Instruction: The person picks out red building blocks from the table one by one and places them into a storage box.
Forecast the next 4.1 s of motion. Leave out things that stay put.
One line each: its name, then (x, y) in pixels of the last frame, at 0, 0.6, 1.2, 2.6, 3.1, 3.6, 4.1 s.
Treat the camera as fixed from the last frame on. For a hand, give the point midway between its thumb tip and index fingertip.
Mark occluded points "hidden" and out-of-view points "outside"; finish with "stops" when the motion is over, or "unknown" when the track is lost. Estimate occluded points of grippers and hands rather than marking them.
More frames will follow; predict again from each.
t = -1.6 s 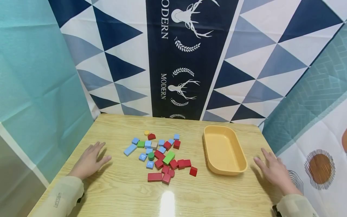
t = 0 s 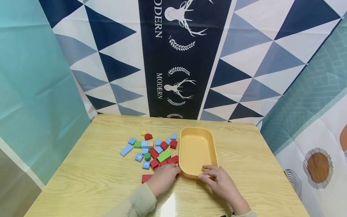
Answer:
long red rectangular block: (147, 178) (147, 178) (147, 178) (148, 179) (148, 178) (146, 178) (153, 165)
left hand: (185, 175) (182, 175) (184, 166) (152, 172) (152, 181) (149, 180) (156, 166)

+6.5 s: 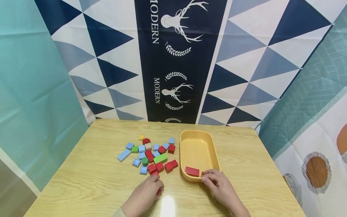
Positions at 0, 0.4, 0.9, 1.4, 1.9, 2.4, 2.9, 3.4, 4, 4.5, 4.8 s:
red cube block: (159, 191) (158, 191) (169, 176) (186, 172) (184, 169) stops
left hand: (167, 195) (167, 192) (178, 177) (192, 170) (191, 179) (173, 191) (165, 186) (164, 187) (171, 181) (184, 171) (185, 171)

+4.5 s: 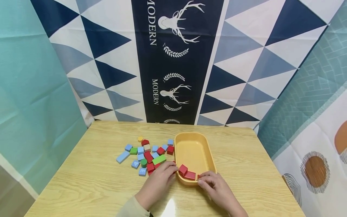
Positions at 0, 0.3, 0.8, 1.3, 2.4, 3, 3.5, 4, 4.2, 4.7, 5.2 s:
red half-round block: hidden hidden (184, 172) (195, 178) stops
red cube block: hidden hidden hidden hidden hidden (164, 165) (165, 173) (164, 182) (164, 183) (170, 178) (169, 174)
left hand: (183, 172) (184, 172) (188, 171) (188, 172) (181, 173) (178, 182) (174, 185) (173, 183) (173, 184) (180, 177) (177, 173)

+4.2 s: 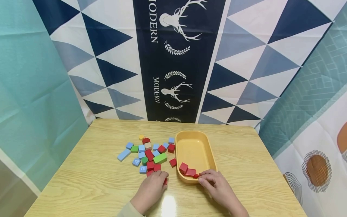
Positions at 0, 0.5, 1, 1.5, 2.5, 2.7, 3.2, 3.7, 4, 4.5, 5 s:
red cube block: (165, 181) (171, 176) (170, 172) (168, 175) (167, 178) (166, 177) (165, 181) stops
left hand: (174, 182) (181, 176) (178, 172) (177, 174) (175, 179) (175, 178) (173, 182) stops

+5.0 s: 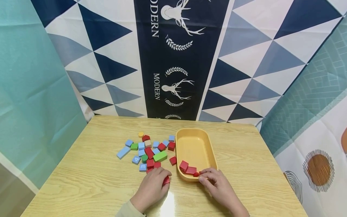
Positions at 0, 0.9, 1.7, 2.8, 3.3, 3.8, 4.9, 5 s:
red cube block: (166, 180) (166, 180) (170, 170) (203, 159) stops
red cube block: (157, 165) (157, 165) hidden (160, 169) (166, 162) (181, 162) stops
left hand: (176, 180) (176, 181) (181, 168) (166, 170) (173, 162) (188, 161) (179, 163) (180, 165)

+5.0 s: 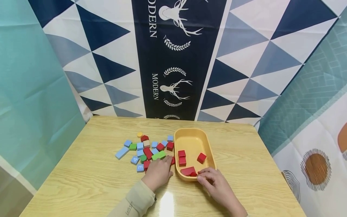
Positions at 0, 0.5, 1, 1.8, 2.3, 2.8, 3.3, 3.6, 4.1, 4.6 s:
red square block: (173, 161) (173, 169) (175, 155) (186, 171) stops
red cube block: (147, 165) (147, 165) (147, 165) (147, 165) (147, 165) (147, 165) (166, 157) (187, 158) (193, 158) (193, 158)
left hand: (178, 165) (177, 170) (183, 155) (177, 173) (152, 167) (155, 166) (173, 157) (194, 157) (166, 164) (157, 178)

